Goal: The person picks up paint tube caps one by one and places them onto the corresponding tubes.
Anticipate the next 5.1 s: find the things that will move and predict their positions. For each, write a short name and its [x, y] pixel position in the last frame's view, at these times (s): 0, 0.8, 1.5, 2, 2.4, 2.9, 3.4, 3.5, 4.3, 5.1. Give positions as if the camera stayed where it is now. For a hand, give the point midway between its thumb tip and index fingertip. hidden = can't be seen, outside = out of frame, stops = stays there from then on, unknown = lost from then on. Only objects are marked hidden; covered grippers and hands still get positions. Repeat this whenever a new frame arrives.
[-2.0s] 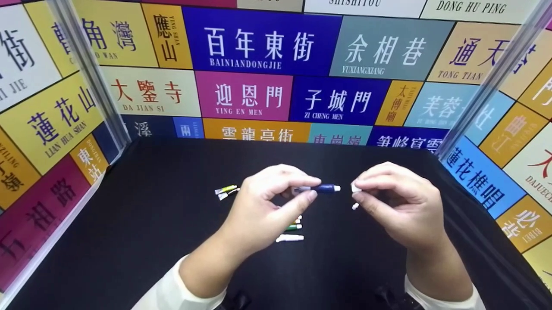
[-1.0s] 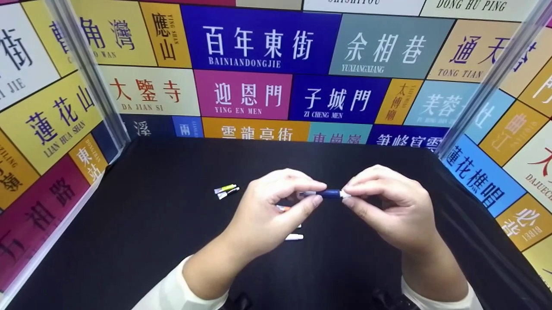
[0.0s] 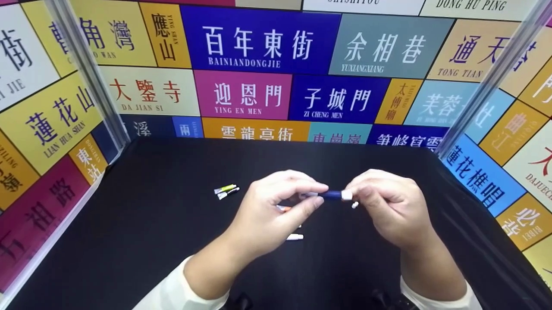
blue paint tube: [328, 195] [324, 190] [321, 186] [322, 188] [323, 190] [320, 186] [317, 183] [317, 182] [285, 171] [280, 200]
white tube cap: [347, 195] [343, 190] [339, 185] [341, 188] [341, 189] [338, 185] [335, 181] [334, 180] [297, 170] [289, 203]
left hand: [330, 192] [327, 187] [323, 183] [325, 185] [327, 187] [323, 183] [320, 180] [318, 179] [288, 169] [282, 191]
right hand: [356, 186] [346, 188] [345, 189] [345, 184] [344, 186] [342, 184] [341, 179] [340, 178] [347, 167] [353, 186]

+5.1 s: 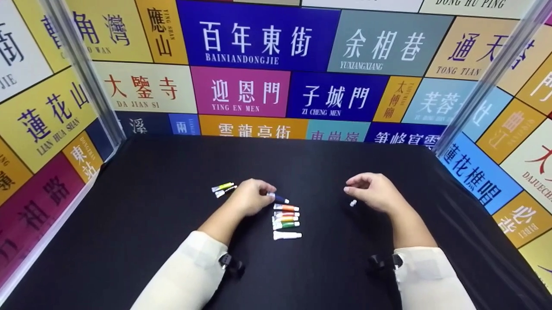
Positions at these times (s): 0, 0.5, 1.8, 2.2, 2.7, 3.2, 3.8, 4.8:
black paint tube: [226, 191] [226, 191] hidden hidden hidden [230, 191] [233, 185] [245, 168]
white tube cap: [354, 201] [352, 200] [352, 188] [351, 186] [349, 186] [349, 183] [347, 182] [345, 176]
left hand: [280, 190] [278, 189] [263, 180] [250, 177] [241, 179] [238, 185] [245, 182] [256, 161]
right hand: [351, 184] [355, 194] [356, 184] [354, 182] [353, 182] [352, 179] [352, 178] [350, 172]

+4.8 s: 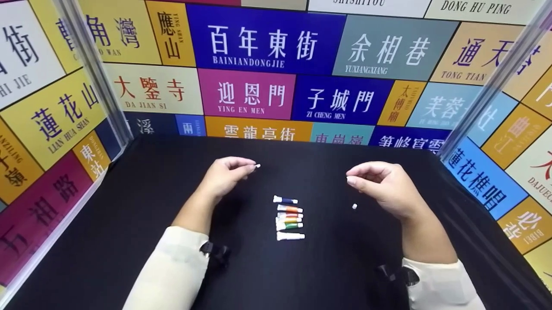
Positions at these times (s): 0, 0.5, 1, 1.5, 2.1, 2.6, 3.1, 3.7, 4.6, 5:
black paint tube: [252, 167] [262, 161] [273, 162] [285, 167] [298, 188] [310, 202] [316, 207] [318, 209] [319, 210] [315, 203]
white tube cap: [348, 178] [349, 179] [352, 185] [358, 195] [362, 201] [357, 196] [348, 203] [342, 210] [343, 212] [339, 204]
left hand: [261, 162] [272, 157] [284, 157] [296, 164] [311, 186] [321, 200] [330, 206] [335, 209] [337, 208] [334, 201]
right hand: [354, 174] [356, 177] [359, 184] [367, 192] [366, 200] [363, 194] [354, 202] [349, 209] [349, 204] [346, 209]

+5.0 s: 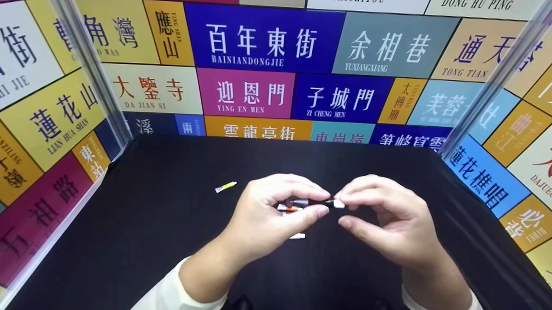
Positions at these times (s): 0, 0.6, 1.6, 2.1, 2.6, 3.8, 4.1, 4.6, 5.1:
black paint tube: [315, 203] [318, 207] [316, 200] [320, 185] [305, 180] [294, 192] stops
white tube cap: [339, 204] [341, 207] [338, 203] [335, 184] [317, 179] [301, 192] stops
white tube cap: [355, 205] [355, 205] [355, 205] [355, 205] [355, 205] [357, 205] [358, 205] [355, 199] [351, 191]
left hand: [333, 201] [336, 207] [335, 200] [322, 181] [309, 177] [295, 189] [295, 190] [288, 184] [269, 179]
right hand: [345, 209] [345, 205] [345, 201] [341, 183] [349, 170] [356, 199] [358, 203] [357, 196] [352, 187]

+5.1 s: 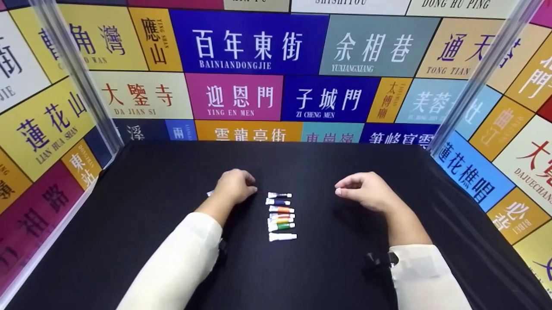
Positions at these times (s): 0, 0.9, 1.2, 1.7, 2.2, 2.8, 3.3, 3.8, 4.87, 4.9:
yellow paint tube: [210, 193] [220, 189] [219, 189] [212, 183] [230, 175] [259, 175] [278, 181] [290, 197] [299, 207] [299, 207]
white tube cap: [337, 190] [328, 192] [326, 194] [324, 196] [325, 195] [327, 194] [329, 196] [333, 198] [321, 203] [321, 203]
left hand: [260, 181] [228, 187] [223, 190] [217, 182] [236, 174] [267, 172] [287, 178] [300, 195] [306, 203] [306, 204]
right hand: [341, 187] [332, 189] [329, 191] [328, 193] [329, 191] [331, 191] [333, 193] [338, 196] [326, 202] [326, 202]

